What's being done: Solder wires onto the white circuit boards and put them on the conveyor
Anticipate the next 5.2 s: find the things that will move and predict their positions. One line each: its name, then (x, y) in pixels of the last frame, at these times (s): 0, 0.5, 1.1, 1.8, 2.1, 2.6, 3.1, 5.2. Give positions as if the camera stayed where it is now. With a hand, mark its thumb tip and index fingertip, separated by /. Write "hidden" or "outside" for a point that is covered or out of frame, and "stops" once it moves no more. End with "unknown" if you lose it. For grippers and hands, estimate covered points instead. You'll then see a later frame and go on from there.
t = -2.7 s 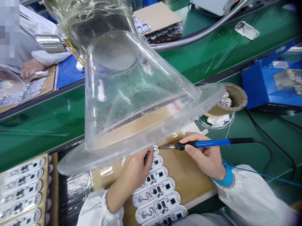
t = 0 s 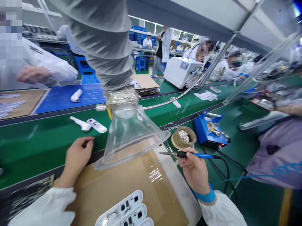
blue soldering iron: (194, 155) (211, 142) (212, 145) (180, 153) (179, 152) (181, 152) (180, 152) (174, 155)
right hand: (188, 152)/(184, 151) (208, 138)/(206, 139) (210, 143)/(208, 143) (179, 147)/(179, 158) (179, 145)/(179, 158) (183, 146)/(182, 156) (181, 144)/(183, 158) (172, 150)/(171, 168)

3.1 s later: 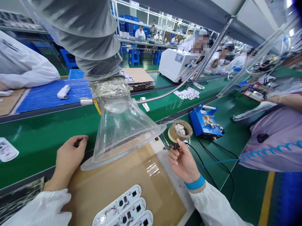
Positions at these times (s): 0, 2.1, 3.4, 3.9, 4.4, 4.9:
blue soldering iron: (176, 146) (170, 150) (170, 152) (177, 157) (180, 173) (180, 175)
white plastic housing: (145, 104) (145, 104) (86, 145) (130, 163) (137, 173) (137, 172)
white oval circuit board: (118, 206) (118, 206) (118, 206) (118, 206) (137, 195) (138, 194)
right hand: (176, 139)/(179, 152) (167, 145)/(167, 162) (169, 147)/(170, 160) (176, 153)/(172, 159) (167, 174)/(165, 176) (165, 176)/(164, 177)

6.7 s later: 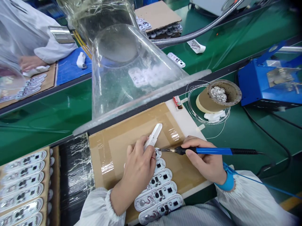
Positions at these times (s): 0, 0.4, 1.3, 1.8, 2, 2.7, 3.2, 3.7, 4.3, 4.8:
blue soldering iron: (209, 151) (208, 150) (213, 148) (213, 146) (213, 145) (207, 151) (204, 152) (202, 153) (207, 151) (209, 149)
white oval circuit board: (157, 154) (157, 154) (152, 155) (144, 157) (144, 157) (151, 154) (152, 153) (152, 153) (152, 154) (149, 154)
left hand: (149, 152)/(154, 154) (149, 152)/(154, 154) (147, 156)/(152, 153) (139, 160)/(146, 159) (143, 156)/(147, 160) (148, 152)/(149, 159) (148, 151)/(150, 158) (148, 151)/(150, 157) (148, 151)/(151, 156) (145, 153)/(149, 156)
right hand: (185, 149)/(183, 149) (184, 149)/(181, 149) (191, 145)/(187, 146) (192, 143)/(189, 144) (192, 144)/(189, 144) (185, 150)/(183, 151) (182, 151)/(179, 151) (180, 151)/(177, 151) (184, 149)/(181, 149) (186, 147)/(183, 147)

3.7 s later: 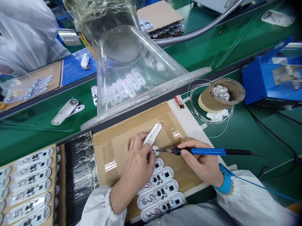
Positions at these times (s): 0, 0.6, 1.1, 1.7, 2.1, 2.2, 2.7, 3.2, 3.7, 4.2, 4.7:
blue soldering iron: (204, 151) (209, 149) (211, 148) (208, 150) (208, 152) (207, 152) (207, 153) (207, 153) (211, 151) (210, 152) (209, 154)
right hand: (181, 150)/(179, 150) (185, 147)/(182, 147) (188, 145)/(185, 146) (185, 149)/(183, 149) (183, 150)/(181, 150) (183, 150)/(181, 150) (183, 151)/(181, 151) (183, 151)/(181, 151) (187, 148)/(184, 149) (186, 151)/(183, 152) (185, 152)/(182, 153)

